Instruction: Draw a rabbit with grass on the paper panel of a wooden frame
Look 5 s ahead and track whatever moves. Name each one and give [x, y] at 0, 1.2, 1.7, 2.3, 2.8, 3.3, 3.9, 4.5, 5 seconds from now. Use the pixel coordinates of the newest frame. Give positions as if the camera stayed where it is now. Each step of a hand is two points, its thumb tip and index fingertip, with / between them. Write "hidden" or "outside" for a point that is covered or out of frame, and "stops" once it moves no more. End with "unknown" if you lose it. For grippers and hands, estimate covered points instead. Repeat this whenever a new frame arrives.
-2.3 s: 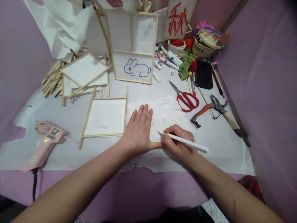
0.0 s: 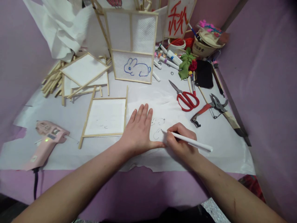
white pen: [187, 139] [186, 140] [186, 141] [186, 143] [190, 140] [194, 138] [196, 141] [196, 146] [195, 146]
right hand: [170, 132]/[169, 136] [171, 134]/[170, 138] [169, 135]/[169, 140] [170, 136]/[169, 140] [173, 133]/[172, 137] [178, 131]/[177, 136] [179, 133]/[180, 138] [176, 138]/[177, 143] [175, 138]/[176, 144]

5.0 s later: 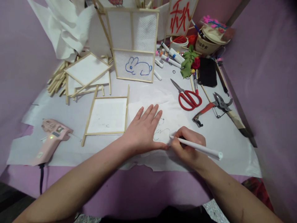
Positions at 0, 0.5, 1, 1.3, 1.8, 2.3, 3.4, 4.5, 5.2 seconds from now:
white pen: [196, 146] [196, 146] [195, 150] [194, 152] [195, 153] [195, 149] [193, 141] [192, 141] [190, 141]
left hand: [168, 147]/[161, 112] [172, 142]/[176, 120] [170, 142]/[176, 120] [170, 142]/[176, 120] [169, 142]/[176, 120] [170, 142]/[177, 120] [168, 146]/[169, 114] [168, 143]/[166, 112] [168, 143]/[165, 113]
right hand: [176, 138]/[177, 143] [176, 138]/[177, 143] [173, 138]/[174, 145] [172, 139]/[173, 146] [172, 140]/[172, 146] [174, 138]/[175, 145] [173, 137]/[174, 141] [172, 137]/[173, 141] [171, 137]/[171, 141]

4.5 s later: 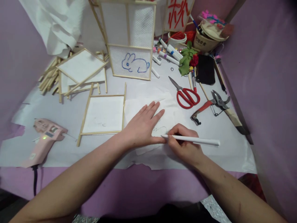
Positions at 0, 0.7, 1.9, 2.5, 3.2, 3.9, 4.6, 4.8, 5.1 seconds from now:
white pen: [190, 139] [188, 139] [194, 135] [193, 133] stops
left hand: [166, 141]/[164, 111] [166, 142]/[163, 112] [165, 144]/[163, 111] [165, 143]/[163, 111] [171, 137]/[166, 110] unknown
right hand: [170, 136]/[171, 140] [169, 135]/[169, 140] [175, 129]/[175, 132] [174, 128]/[174, 132] [174, 129]/[174, 133] [176, 127]/[175, 131] stops

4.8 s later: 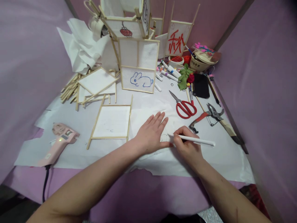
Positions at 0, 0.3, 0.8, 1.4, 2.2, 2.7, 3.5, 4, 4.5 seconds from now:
white pen: [191, 139] [191, 138] [210, 149] [187, 146] [197, 146] [181, 158] [180, 157] [184, 158] [190, 154]
left hand: [172, 145]/[167, 119] [173, 146]/[167, 119] [170, 150]/[163, 118] [163, 155]/[157, 123] [162, 153]/[157, 124] [161, 153]/[156, 125] [160, 153]/[157, 125] [162, 155]/[157, 125] [162, 156]/[157, 125]
right hand: [176, 135]/[176, 138] [176, 134]/[175, 138] [187, 135]/[186, 135] [181, 142]/[175, 137] [173, 138]/[171, 139] [163, 146]/[163, 150] [162, 147]/[162, 152] [166, 146]/[167, 153] [167, 143]/[166, 144]

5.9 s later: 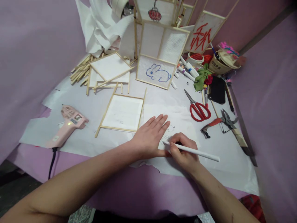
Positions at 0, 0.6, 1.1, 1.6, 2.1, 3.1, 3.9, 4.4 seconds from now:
white pen: [191, 151] [191, 151] [191, 151] [191, 151] [191, 151] [192, 157] [191, 156] [190, 155]

